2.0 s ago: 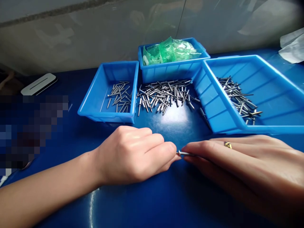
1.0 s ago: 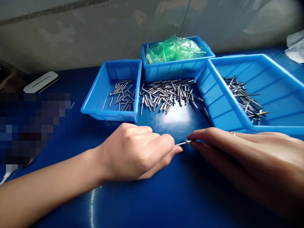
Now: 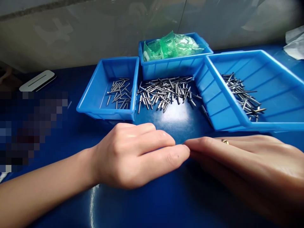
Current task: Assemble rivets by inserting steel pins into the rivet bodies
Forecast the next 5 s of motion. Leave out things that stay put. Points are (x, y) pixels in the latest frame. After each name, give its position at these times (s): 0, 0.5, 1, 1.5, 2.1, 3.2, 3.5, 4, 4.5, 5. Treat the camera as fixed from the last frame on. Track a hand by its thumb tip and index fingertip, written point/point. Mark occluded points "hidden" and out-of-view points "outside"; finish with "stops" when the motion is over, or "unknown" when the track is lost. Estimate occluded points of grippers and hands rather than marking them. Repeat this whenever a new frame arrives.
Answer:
silver rivet with steel pin: (186, 148) (186, 154) (184, 150) (182, 148) (181, 148) (179, 146) (180, 144) (180, 146) (180, 145) (186, 154)
left hand: (175, 151)/(183, 153) (181, 163)/(183, 170) (178, 145)/(172, 149) (177, 143)/(163, 151) (178, 149)/(156, 155) (173, 144)/(155, 153) (172, 141)/(156, 151) (171, 141)/(155, 153) (175, 142)/(154, 152) (178, 151)/(179, 155)
right hand: (193, 151)/(187, 164) (189, 156)/(190, 174) (192, 164)/(200, 165) (203, 151)/(200, 167) (199, 151)/(198, 168) (203, 148)/(200, 168) (201, 151)/(197, 169) (205, 150)/(199, 167) (185, 162)/(188, 156) (201, 150)/(196, 171)

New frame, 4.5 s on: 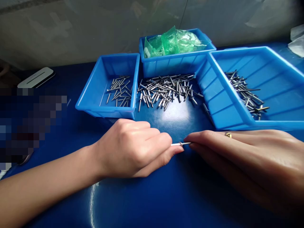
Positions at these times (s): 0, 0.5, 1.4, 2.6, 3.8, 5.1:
silver rivet with steel pin: (181, 144) (187, 152) (183, 150) (184, 138) (185, 138) (183, 148)
left hand: (175, 140)/(154, 151) (178, 150)/(179, 153) (174, 145)/(162, 152) (174, 137)/(157, 144) (171, 134)/(157, 143) (174, 140)/(167, 148)
right hand: (185, 160)/(188, 155) (202, 148)/(196, 170) (200, 155)/(205, 176) (204, 146)/(198, 163) (187, 155)/(185, 153) (208, 148)/(199, 172)

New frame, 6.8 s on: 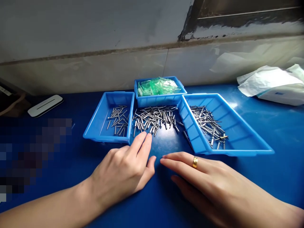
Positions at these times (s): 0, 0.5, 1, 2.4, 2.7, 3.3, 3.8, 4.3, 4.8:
silver rivet with steel pin: hidden hidden hidden (163, 162) (168, 169) (168, 179) (168, 192) (169, 168) (167, 169)
left hand: (147, 150)/(149, 135) (149, 150)/(152, 134) (152, 152)/(158, 134) (159, 158)/(151, 165) (162, 164)/(156, 170) (171, 182)/(166, 179) (157, 174)/(163, 184) (160, 164)/(157, 169) (165, 182)/(172, 193)
right hand: (179, 170)/(157, 168) (178, 167)/(163, 176) (174, 166)/(166, 181) (176, 162)/(167, 170) (172, 185)/(173, 169) (173, 173)/(179, 197) (168, 171)/(173, 186) (181, 164)/(186, 192) (184, 171)/(179, 193)

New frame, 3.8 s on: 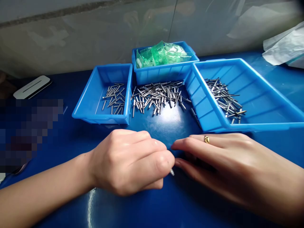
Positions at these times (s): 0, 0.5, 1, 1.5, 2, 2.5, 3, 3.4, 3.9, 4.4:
silver rivet with steel pin: (172, 172) (173, 148) (171, 149) (170, 149) (169, 148) (167, 146) (172, 149) (171, 148) (174, 153) (172, 150)
left hand: (159, 154)/(166, 164) (162, 144)/(159, 150) (169, 163)/(176, 172) (158, 141)/(152, 152) (165, 148)/(164, 157) (153, 146)/(158, 157) (162, 146)/(162, 151) (164, 144)/(153, 153) (167, 150)/(159, 156) (166, 141)/(162, 147)
right hand: (172, 150)/(176, 165) (188, 143)/(192, 171) (189, 151)/(182, 172) (191, 150)/(195, 175) (186, 141)/(182, 165) (180, 145)/(178, 162) (179, 149)/(183, 169) (182, 143)/(189, 167) (183, 149)/(188, 172) (180, 148)/(185, 169)

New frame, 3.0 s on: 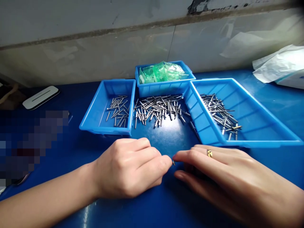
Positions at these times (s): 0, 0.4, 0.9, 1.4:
left hand: (164, 159)/(164, 164) (166, 157)/(155, 165) (169, 164)/(161, 169) (168, 154)/(164, 160)
right hand: (180, 163)/(185, 184) (183, 157)/(191, 182) (184, 163)/(190, 187) (181, 161)/(187, 184)

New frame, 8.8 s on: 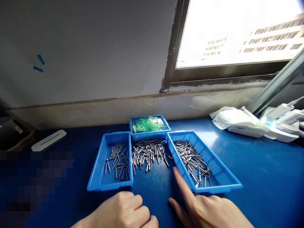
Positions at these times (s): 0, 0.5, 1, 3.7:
left hand: (156, 213)/(144, 226) (158, 217)/(145, 227) (141, 198)/(145, 212) (151, 204)/(151, 213)

